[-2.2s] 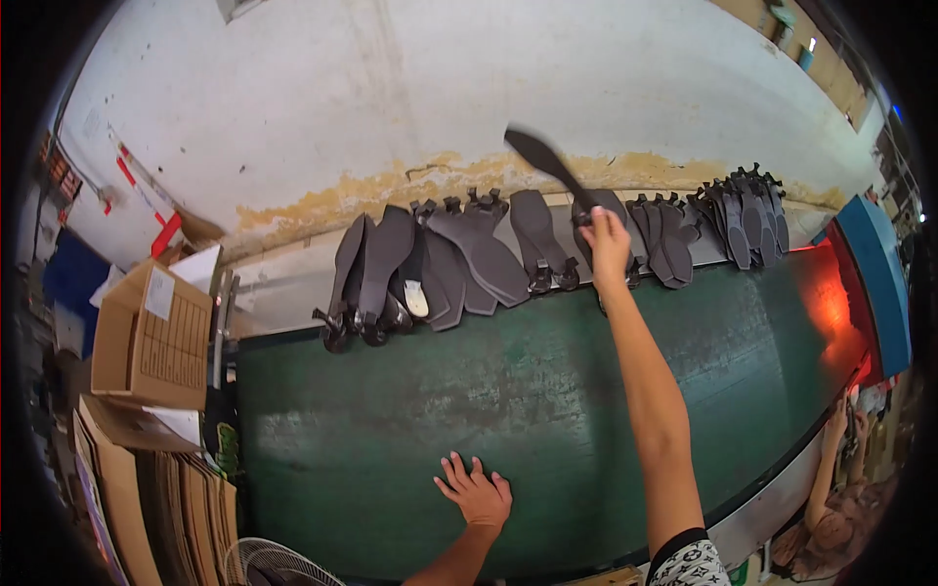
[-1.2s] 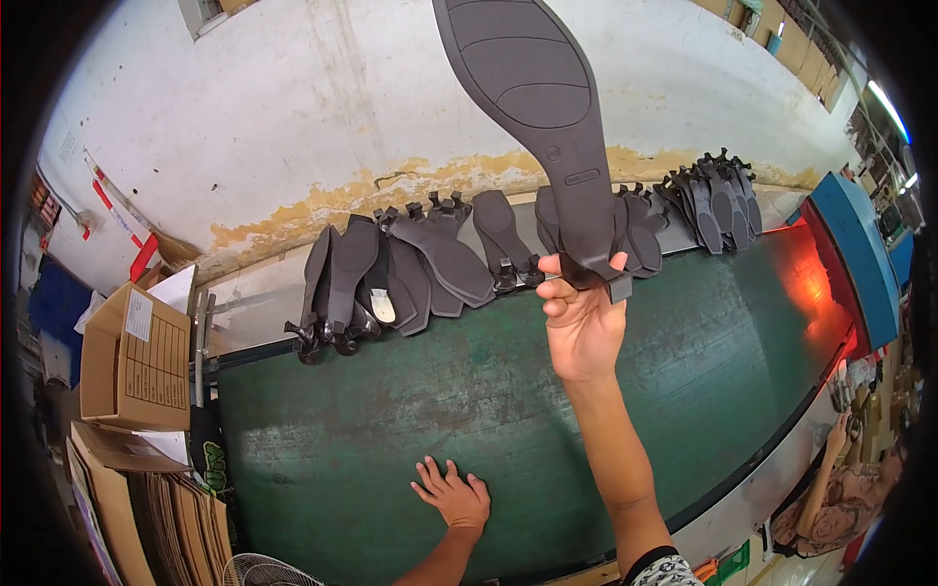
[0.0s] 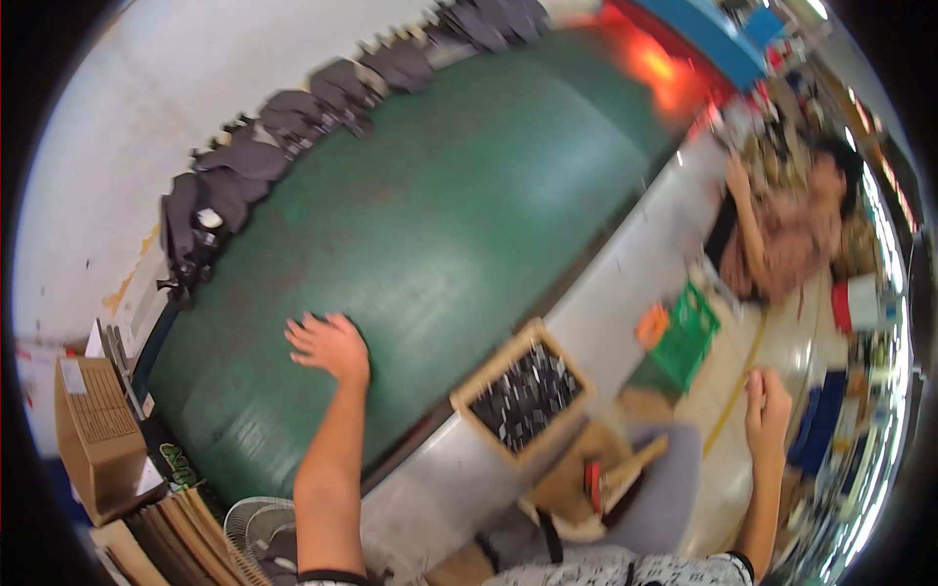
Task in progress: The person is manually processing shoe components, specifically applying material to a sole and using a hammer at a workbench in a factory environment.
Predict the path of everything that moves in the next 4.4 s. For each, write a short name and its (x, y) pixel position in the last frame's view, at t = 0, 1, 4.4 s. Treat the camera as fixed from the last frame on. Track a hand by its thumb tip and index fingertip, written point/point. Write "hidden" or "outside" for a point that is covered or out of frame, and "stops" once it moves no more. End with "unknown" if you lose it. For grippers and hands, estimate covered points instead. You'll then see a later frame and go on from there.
left hand: (327, 318)/(304, 317) (357, 352)/(329, 343) (842, 465)/(850, 473)
right hand: (756, 377)/(751, 376) (647, 455)/(671, 425) (655, 490)/(651, 483)

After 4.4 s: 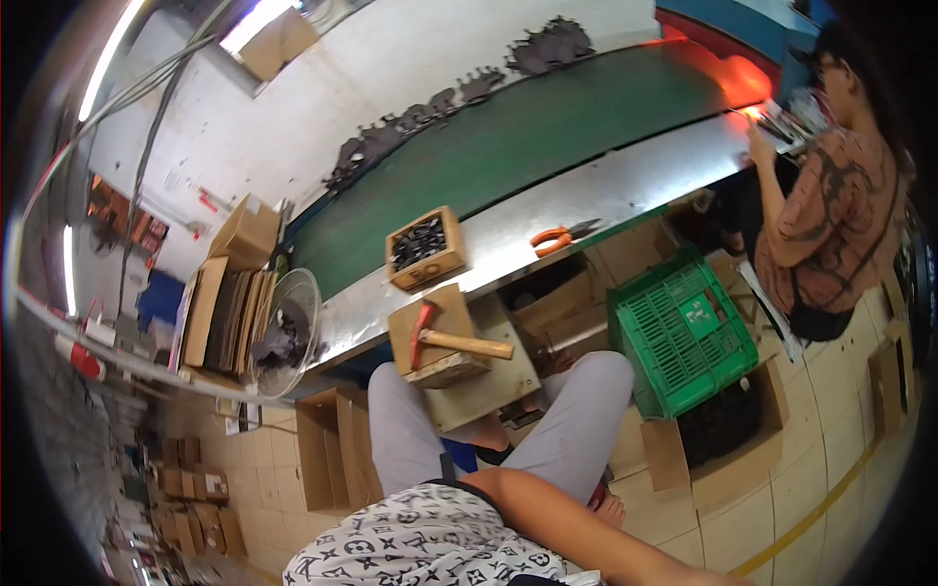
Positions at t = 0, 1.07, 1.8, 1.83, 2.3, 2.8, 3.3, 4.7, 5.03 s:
red plastic stool: (598, 495) (580, 532) (591, 524) (593, 523) (615, 544) (614, 538) hidden (514, 460) (514, 460)
right hand: (575, 512)/(582, 505) (585, 511)/(602, 497) (591, 522)/(608, 506) (592, 523)/(608, 507) (649, 435)/(659, 416) (688, 467)/(706, 455) (623, 447)/(628, 430) (584, 347)/(627, 311) (583, 345)/(625, 310)

